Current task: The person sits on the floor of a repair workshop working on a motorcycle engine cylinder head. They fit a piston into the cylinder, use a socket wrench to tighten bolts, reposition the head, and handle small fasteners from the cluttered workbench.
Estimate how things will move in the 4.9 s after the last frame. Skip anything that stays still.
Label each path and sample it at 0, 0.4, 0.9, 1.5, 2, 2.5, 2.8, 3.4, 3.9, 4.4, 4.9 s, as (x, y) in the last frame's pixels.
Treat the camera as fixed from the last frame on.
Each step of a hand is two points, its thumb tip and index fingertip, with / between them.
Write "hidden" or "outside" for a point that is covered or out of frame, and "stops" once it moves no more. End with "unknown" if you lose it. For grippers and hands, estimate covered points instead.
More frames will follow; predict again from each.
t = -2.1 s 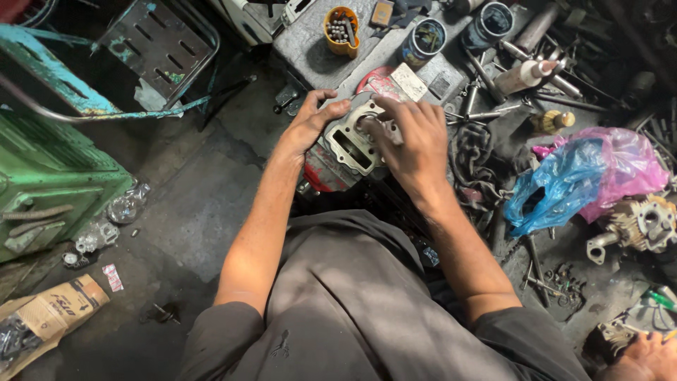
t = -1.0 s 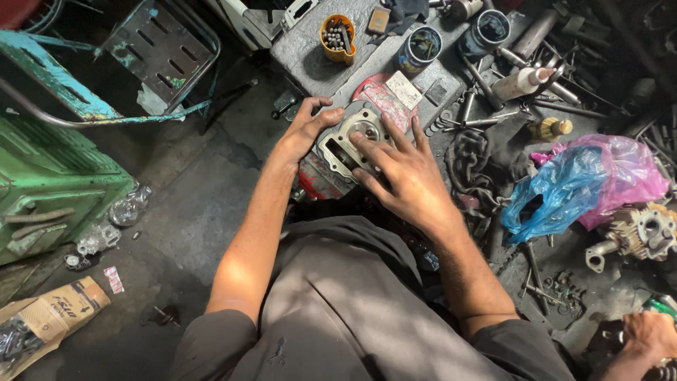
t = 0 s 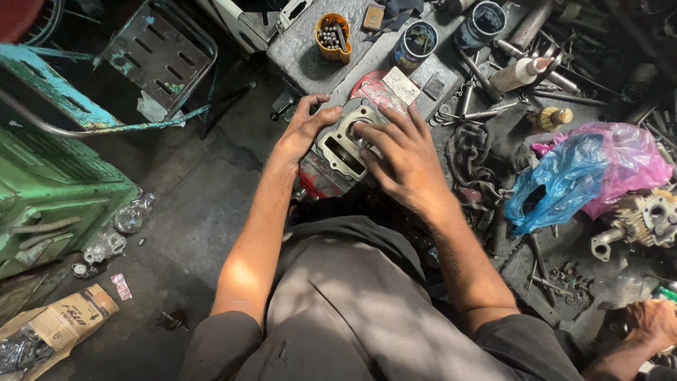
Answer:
grey motorcycle cylinder head: (352, 142) (351, 141) (354, 142) (379, 141) (387, 144) (358, 143) stops
steel engine valve: (357, 130) (355, 129) (359, 132) (365, 131) (405, 131) (431, 130) (424, 95) stops
left hand: (334, 112)/(328, 98) (333, 112)/(329, 99) (338, 115)/(332, 100) (354, 114)/(352, 101) (355, 117)/(358, 108) (324, 252)/(337, 245) (365, 226)/(362, 216) (349, 206)/(331, 198) (349, 202)/(332, 192) (356, 213)/(341, 199) (333, 194)/(328, 188)
right hand: (361, 159)/(354, 126) (357, 163)/(351, 131) (360, 182)/(353, 138) (370, 157)/(371, 128) (440, 150)/(462, 126) (433, 132)/(438, 129) (426, 100)/(429, 94) (395, 142)/(388, 125) (385, 138)/(384, 109) (433, 126)/(439, 111) (399, 168)/(379, 150)

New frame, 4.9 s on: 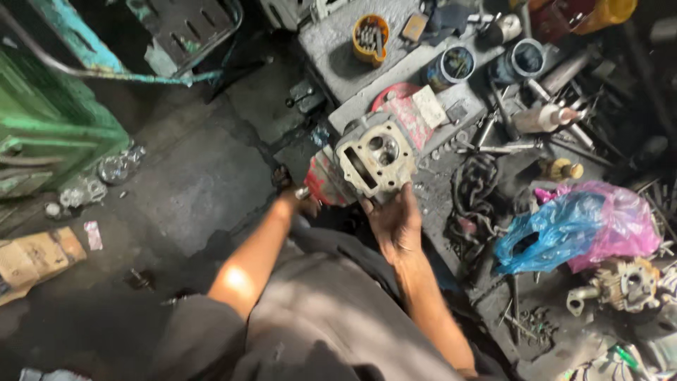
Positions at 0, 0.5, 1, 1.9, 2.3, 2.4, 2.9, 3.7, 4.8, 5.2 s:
grey motorcycle cylinder head: (377, 156) (370, 149) (418, 173) (378, 142) (376, 145) (376, 145) (369, 151) (370, 145) (377, 163) (376, 164)
metal vise handle: (301, 196) (304, 209) (304, 209) (304, 209) (304, 209) (304, 209) (312, 209) (320, 221) hidden hidden
left hand: (332, 192)/(329, 185) (302, 143)/(308, 135) (369, 219)/(356, 174) (375, 189)/(390, 195) (360, 216)/(369, 212) (340, 219)/(350, 226) (328, 215)/(337, 221) (354, 266)/(351, 261) (383, 212)/(340, 150) (380, 217)/(336, 165)
right hand: (407, 188)/(390, 163) (397, 178)/(372, 161) (457, 170)/(424, 116) (349, 105)/(344, 100) (426, 90)/(431, 70) (458, 119)/(444, 118) (386, 171)/(365, 159) (386, 167)/(364, 157) (305, 224)/(308, 204) (307, 215)/(307, 196)

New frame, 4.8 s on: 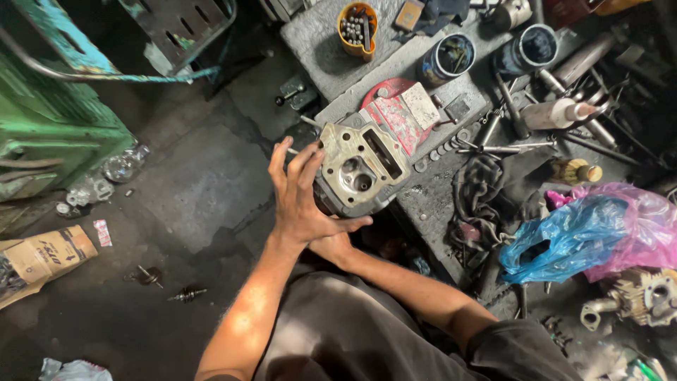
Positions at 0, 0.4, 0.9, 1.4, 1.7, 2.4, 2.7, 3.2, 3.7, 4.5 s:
grey motorcycle cylinder head: (358, 167) (352, 158) (358, 171) (362, 181) (370, 187) stops
steel engine valve: (444, 109) (444, 109) (444, 109) (444, 109) (444, 109) (449, 119) (442, 192) (335, 145) (356, 161) (368, 167)
left hand: (372, 219)/(317, 153) (369, 224)/(315, 170) (367, 218)/(312, 165) (340, 211)/(306, 163) (268, 166)/(261, 160) (249, 167)/(263, 175) (353, 200)/(371, 170) (341, 149)/(356, 163) (365, 152)/(387, 147) (393, 161)/(395, 151)
right hand: (299, 227)/(302, 206) (301, 217)/(302, 197) (320, 234)/(319, 218) (344, 233)/(353, 222) (343, 230)/(351, 222) (448, 118)/(454, 118) (444, 189)/(451, 187) (542, 257)/(551, 256) (478, 180)/(493, 176) (533, 61)/(535, 50)

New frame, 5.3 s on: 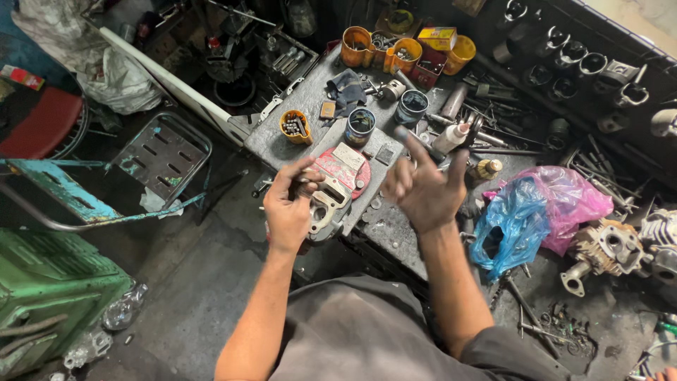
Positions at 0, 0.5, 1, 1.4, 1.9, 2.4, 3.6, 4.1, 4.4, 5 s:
steel engine valve: (305, 180) (391, 217) (383, 207) (375, 203) (370, 200) (362, 199) (296, 238) (371, 220) (348, 265) (357, 178)
left hand: (317, 181)/(316, 166) (378, 223)/(380, 219) (379, 217)/(379, 212) (371, 211)/(369, 209) (371, 212)/(355, 208) (360, 210)/(343, 208) (285, 244)/(271, 242) (352, 230)/(337, 229) (339, 258)/(332, 271) (289, 269)/(289, 271)
right hand: (469, 154)/(401, 133) (447, 237)/(391, 192) (418, 259)/(392, 194) (393, 255)/(389, 189) (379, 252)/(385, 191) (399, 216)/(396, 188) (449, 161)/(412, 130) (424, 271)/(378, 236) (354, 276)/(363, 261) (354, 190)/(362, 167)

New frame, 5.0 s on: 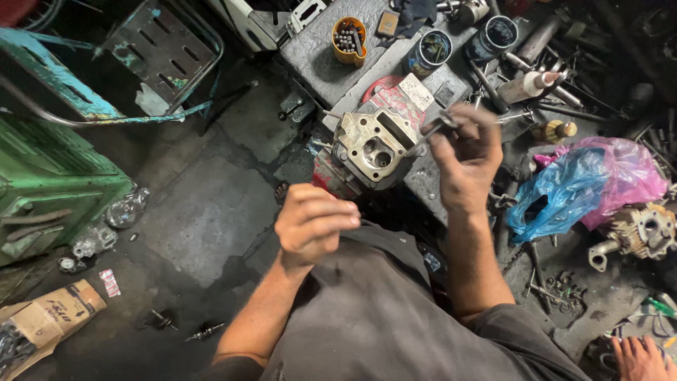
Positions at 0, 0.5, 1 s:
steel engine valve: (439, 124) (380, 152) (372, 151)
left hand: (349, 216)/(354, 219) (320, 181)/(312, 176) (334, 179)/(326, 169)
right hand: (430, 137)/(449, 112) (389, 154)/(386, 138) (400, 177)/(372, 145)

